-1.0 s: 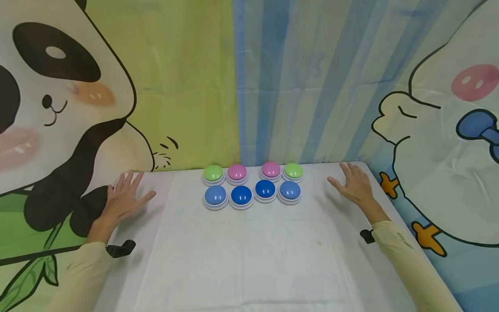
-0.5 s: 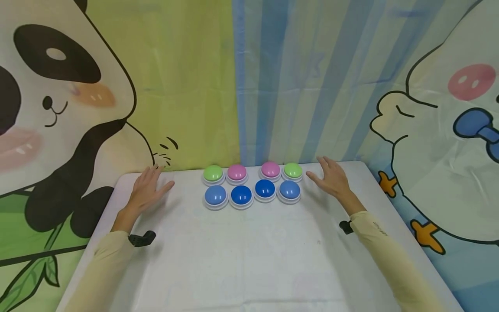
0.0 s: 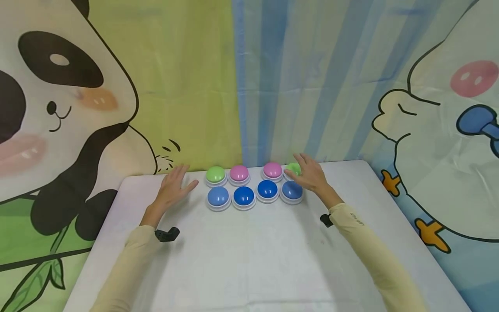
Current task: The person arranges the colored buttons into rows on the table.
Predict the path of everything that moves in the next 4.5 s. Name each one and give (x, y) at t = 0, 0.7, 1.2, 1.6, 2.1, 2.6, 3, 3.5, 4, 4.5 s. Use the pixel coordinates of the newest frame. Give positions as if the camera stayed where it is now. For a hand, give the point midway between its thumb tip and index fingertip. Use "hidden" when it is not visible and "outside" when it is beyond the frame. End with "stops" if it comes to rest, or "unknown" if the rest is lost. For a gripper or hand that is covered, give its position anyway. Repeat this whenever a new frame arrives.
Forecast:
pink button with white base: (239, 174) (239, 174) (239, 174) (239, 174) (238, 175) (239, 175) (238, 169) (236, 168) (232, 178) (218, 196)
left hand: (189, 173) (211, 169) (225, 168) (233, 170) (237, 175) (238, 175) (236, 169) (235, 169) (229, 180) (217, 198)
right hand: (289, 163) (263, 165) (249, 166) (238, 170) (236, 175) (238, 174) (236, 169) (235, 168) (230, 180) (217, 197)

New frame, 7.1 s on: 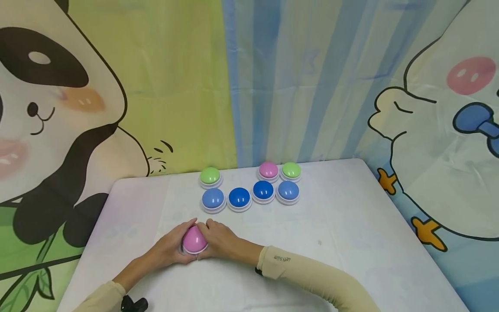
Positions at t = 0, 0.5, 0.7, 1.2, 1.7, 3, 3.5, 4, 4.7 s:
left hand: (194, 240) (192, 237) (191, 229) (188, 207) (194, 176) (206, 178) (206, 177) (206, 172) (214, 177)
right hand: (194, 244) (198, 243) (199, 241) (202, 220) (210, 178) (210, 177) (210, 177) (210, 171) (218, 177)

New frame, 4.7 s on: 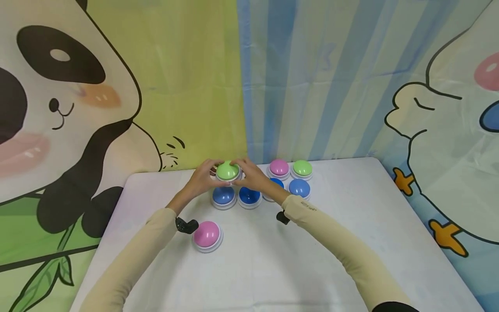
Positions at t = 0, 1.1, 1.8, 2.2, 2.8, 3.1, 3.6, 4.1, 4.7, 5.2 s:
green button with white base: (227, 172) (241, 197) (249, 210) (253, 222) (255, 230) stops
left hand: (224, 173) (238, 200) (246, 213) (251, 224) (255, 233) (255, 232) (254, 228) (255, 228) (254, 228) (230, 203)
right hand: (229, 174) (243, 200) (249, 215) (253, 226) (255, 234) (255, 234) (255, 232) (257, 231) (258, 231) (253, 205)

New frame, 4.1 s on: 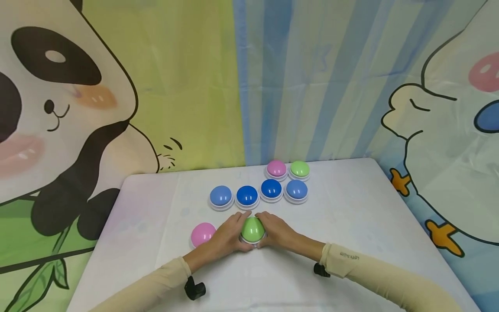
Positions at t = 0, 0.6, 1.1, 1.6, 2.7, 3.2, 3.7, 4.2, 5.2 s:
light blue button with white base: (221, 197) (221, 197) (221, 197) (220, 195) (219, 196) (218, 193) (220, 199) (225, 212) (257, 204)
left hand: (252, 230) (252, 229) (227, 204) (219, 192) (219, 202) (216, 197) (217, 203) (222, 216) (255, 207)
right hand: (254, 233) (255, 232) (250, 206) (220, 196) (220, 200) (218, 196) (221, 201) (227, 214) (259, 207)

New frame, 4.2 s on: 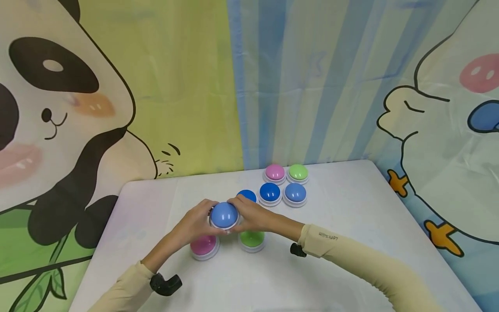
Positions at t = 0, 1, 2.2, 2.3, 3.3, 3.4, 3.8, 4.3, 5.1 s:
light blue button with white base: (224, 216) (256, 208) (296, 206) (299, 206) (311, 226) stops
left hand: (221, 220) (254, 211) (292, 208) (294, 209) (305, 230) (304, 231) (303, 231) (305, 231) (305, 227)
right hand: (226, 218) (258, 210) (296, 208) (298, 209) (310, 229) stops

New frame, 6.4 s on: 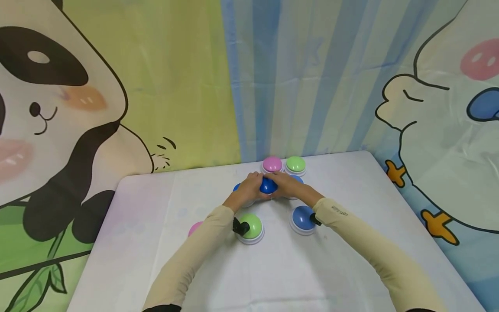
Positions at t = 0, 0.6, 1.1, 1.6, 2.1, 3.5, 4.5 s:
dark blue button with white base: (268, 185) (269, 184) (270, 186) (275, 202) (280, 214) (343, 214) (357, 217)
left hand: (267, 187) (268, 186) (269, 188) (273, 205) (279, 218) (342, 218) (354, 222)
right hand: (264, 186) (264, 185) (266, 187) (272, 204) (279, 218) (340, 218) (353, 221)

